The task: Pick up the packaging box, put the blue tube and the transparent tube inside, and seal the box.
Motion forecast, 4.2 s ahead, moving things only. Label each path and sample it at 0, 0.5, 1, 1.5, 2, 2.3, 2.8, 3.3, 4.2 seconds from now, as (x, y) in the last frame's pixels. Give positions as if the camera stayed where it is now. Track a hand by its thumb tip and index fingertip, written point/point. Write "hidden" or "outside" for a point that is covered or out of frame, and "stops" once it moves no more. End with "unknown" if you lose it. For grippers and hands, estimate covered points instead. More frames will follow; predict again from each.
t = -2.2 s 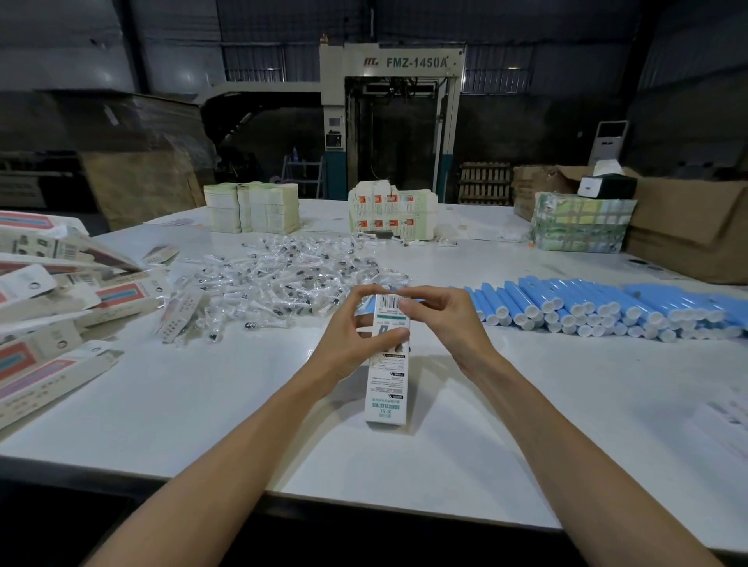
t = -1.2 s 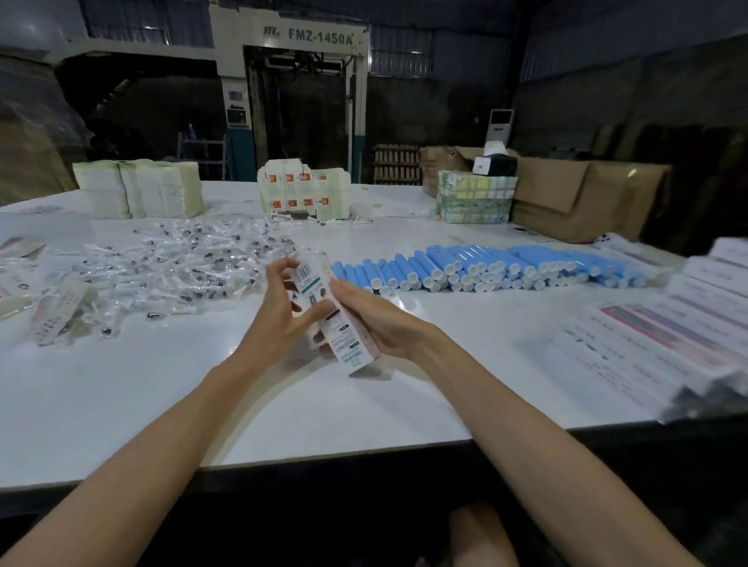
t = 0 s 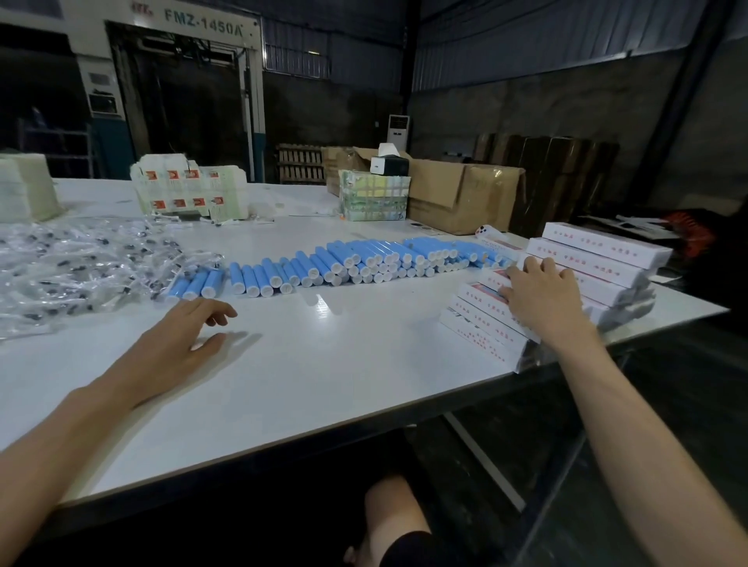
white printed packaging box: (559, 299) (533, 297) hidden hidden hidden hidden hidden hidden hidden
white printed packaging box: outside outside outside outside outside (42, 236) (134, 272) (133, 290) (146, 292)
blue tube: hidden hidden hidden hidden hidden hidden hidden (279, 274) (198, 181)
left hand: (220, 338)/(233, 318) (212, 332)/(224, 326) (165, 327)/(166, 304) outside outside outside (140, 269)/(158, 272) (164, 279)/(173, 278) (183, 278)/(180, 267)
right hand: (500, 288)/(512, 270) (345, 255)/(348, 265) (191, 299)/(197, 315) (188, 307)/(186, 320) (184, 310)/(181, 321) (188, 308)/(188, 321) (257, 269)/(258, 267) (269, 267)/(272, 269) (188, 184)/(218, 159)

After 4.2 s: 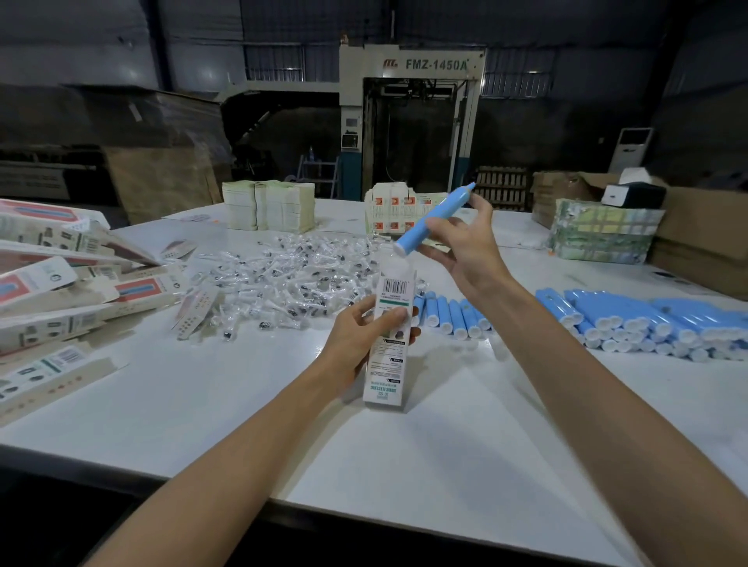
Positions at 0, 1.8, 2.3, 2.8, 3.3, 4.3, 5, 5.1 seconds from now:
white printed packaging box: (390, 337) (326, 310) (380, 330) (405, 346) (407, 349) (407, 345) (414, 368) (413, 370)
small transparent tube: hidden hidden (449, 286) (474, 259) (421, 249) hidden hidden hidden
left hand: (405, 312)/(403, 299) (333, 285)/(344, 287) (384, 307)/(392, 299) (413, 322)/(411, 307) (415, 322)/(413, 303) (414, 313)/(393, 271) (427, 334)/(415, 299) (428, 337)/(414, 300)
right hand: (427, 222)/(457, 197) (323, 315)/(322, 309) (456, 302)/(445, 283) (473, 255)/(461, 258) (421, 251)/(426, 227) (417, 305)/(415, 278) (441, 295)/(439, 289) (440, 300)/(437, 293)

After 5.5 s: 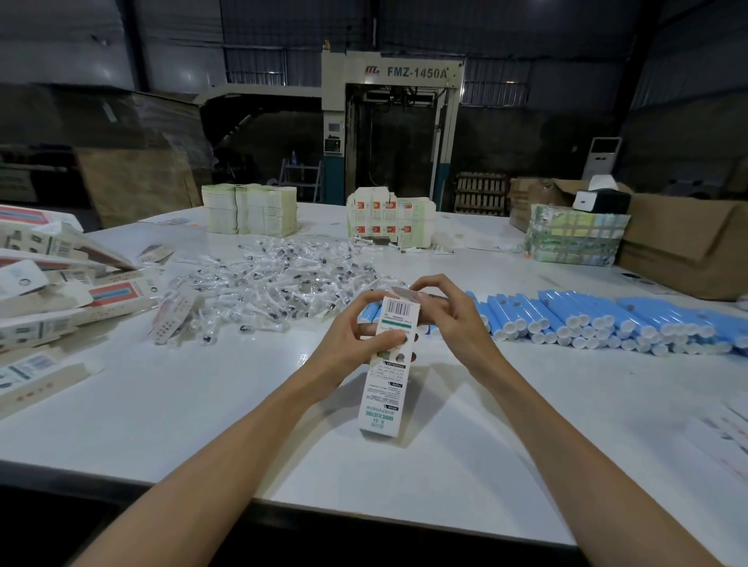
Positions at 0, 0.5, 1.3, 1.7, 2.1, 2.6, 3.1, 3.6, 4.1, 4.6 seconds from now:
white printed packaging box: (389, 365) (392, 363) (392, 365) (388, 361) (391, 368) (392, 356) (413, 355) (554, 378) outside (698, 458)
left hand: (404, 333)/(392, 302) (408, 333)/(393, 296) (411, 336)/(393, 287) (402, 328)/(390, 291) (403, 330)/(390, 300) (402, 326)/(387, 289) (399, 329)/(377, 293) (424, 378)/(425, 334) (406, 375)/(422, 357) (403, 377)/(420, 365)
right hand: (419, 292)/(414, 295) (416, 286)/(417, 288) (418, 300)/(411, 303) (408, 302)/(400, 293) (408, 306)/(399, 301) (412, 301)/(403, 292) (410, 312)/(392, 321) (534, 355)/(532, 340) (687, 451)/(698, 429) (617, 393)/(630, 389)

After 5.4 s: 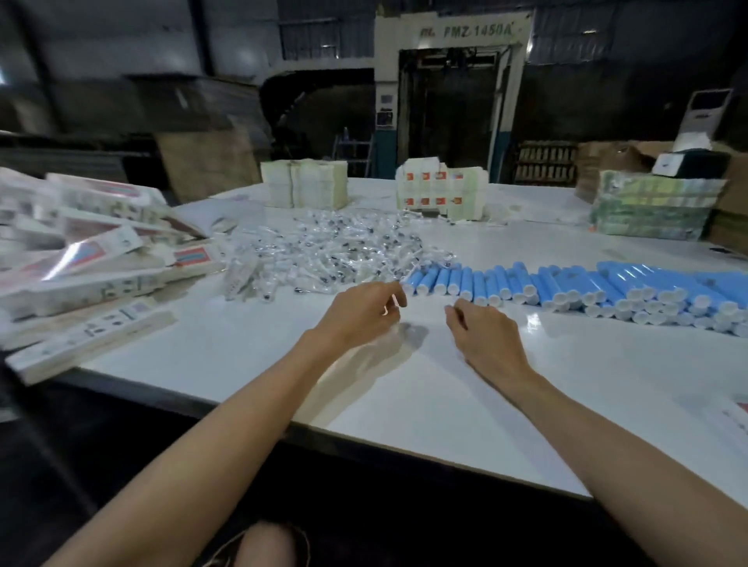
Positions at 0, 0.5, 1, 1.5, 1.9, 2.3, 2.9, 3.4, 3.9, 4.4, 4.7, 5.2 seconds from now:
white printed packaging box: (89, 341) (89, 341) (144, 347) (346, 286) (434, 291) (428, 295) (425, 291) (426, 293) (423, 298) (386, 294) (384, 286) (387, 281)
blue tube: hidden hidden hidden hidden hidden (537, 276) (520, 248) (468, 193) (450, 232) hidden hidden hidden
small transparent tube: hidden hidden hidden hidden hidden hidden hidden hidden hidden hidden (440, 257) (466, 256)
left hand: (390, 308)/(400, 306) (160, 306)/(118, 286) (178, 322)/(138, 332) (351, 259)/(335, 275) (434, 271)/(435, 272) (443, 278)/(444, 274) (450, 275)/(443, 265) (450, 273)/(443, 262) (448, 275)/(445, 267) (398, 273)/(407, 284) (390, 274)/(403, 281) (397, 274)/(408, 275)
right hand: (454, 307)/(465, 330) (450, 307)/(464, 330) (448, 309)/(463, 333) (448, 309)/(462, 333) (471, 298)/(472, 319) (523, 269)/(531, 266) (519, 266)/(534, 243) (457, 199)/(499, 150) (441, 241)/(454, 217) (455, 277)/(446, 273) (455, 258)/(451, 251) (457, 260)/(452, 263)

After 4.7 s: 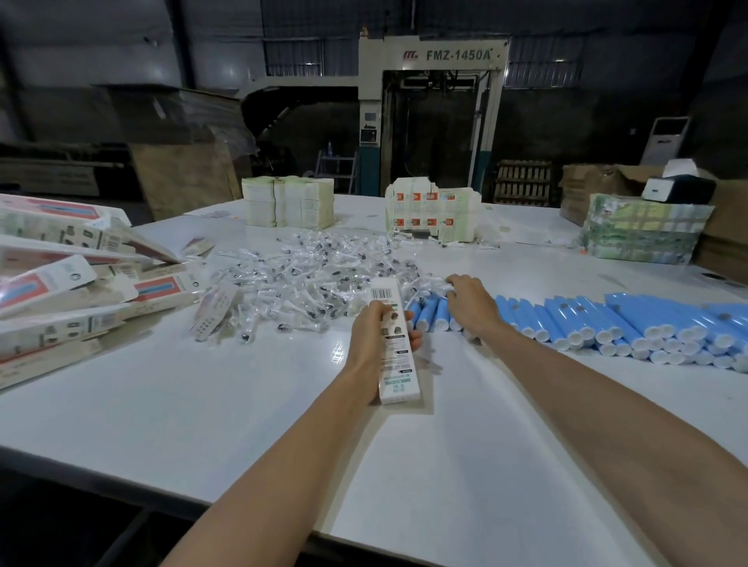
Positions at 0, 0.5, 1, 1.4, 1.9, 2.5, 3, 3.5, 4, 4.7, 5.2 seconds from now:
white printed packaging box: (394, 341) (401, 339) (451, 366) (462, 371) (461, 368) (457, 359) (466, 372) (467, 383) (467, 385) (469, 388) (469, 394)
small transparent tube: (442, 288) (473, 290) (516, 293) (507, 255) hidden hidden hidden hidden hidden hidden hidden
left hand: (391, 312)/(405, 319) (399, 313)/(411, 312) (463, 338)/(463, 321) (480, 341)/(477, 321) (475, 339)/(472, 322) (469, 328)/(448, 284) (475, 333)/(467, 302) (483, 345)/(475, 310) (484, 343)/(471, 310) (489, 347)/(466, 303) (490, 353)/(471, 306)
right hand: (459, 290)/(453, 282) (461, 292)/(455, 295) (504, 316)/(514, 263) (504, 254)/(519, 231) (462, 284)/(464, 289) (473, 316)/(473, 285) (481, 323)/(469, 306) (498, 304)/(487, 302) (501, 308)/(484, 306) (490, 312)/(481, 313) (487, 318)/(480, 320)

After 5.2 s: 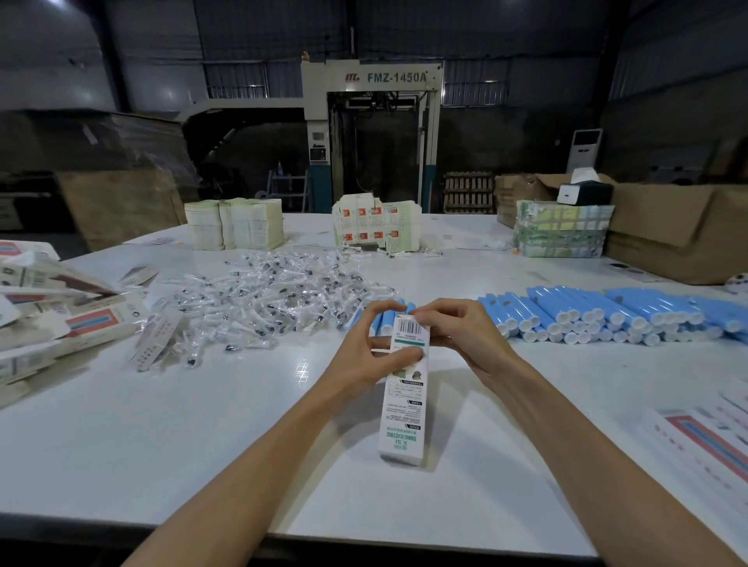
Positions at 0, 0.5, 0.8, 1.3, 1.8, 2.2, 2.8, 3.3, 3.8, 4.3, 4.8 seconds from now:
white printed packaging box: (406, 388) (408, 394) (409, 391) (413, 386) (413, 396) (404, 388) (406, 369) (436, 360) outside outside outside
left hand: (419, 348)/(402, 308) (423, 352)/(408, 320) (423, 352)/(407, 314) (417, 334)/(413, 330) (425, 345)/(413, 313) (410, 336)/(403, 314) (402, 329)/(387, 309) (428, 350)/(415, 333) (416, 367)/(432, 353) (408, 368)/(425, 361) (405, 369)/(422, 368)
right hand: (416, 317)/(411, 321) (417, 319)/(415, 325) (417, 316)/(413, 321) (425, 314)/(420, 321) (420, 324)/(419, 329) (412, 324)/(408, 316) (417, 315)/(415, 314) (440, 374)/(442, 339) (675, 411)/(691, 375) (717, 442)/(729, 413) (536, 344)/(548, 362)

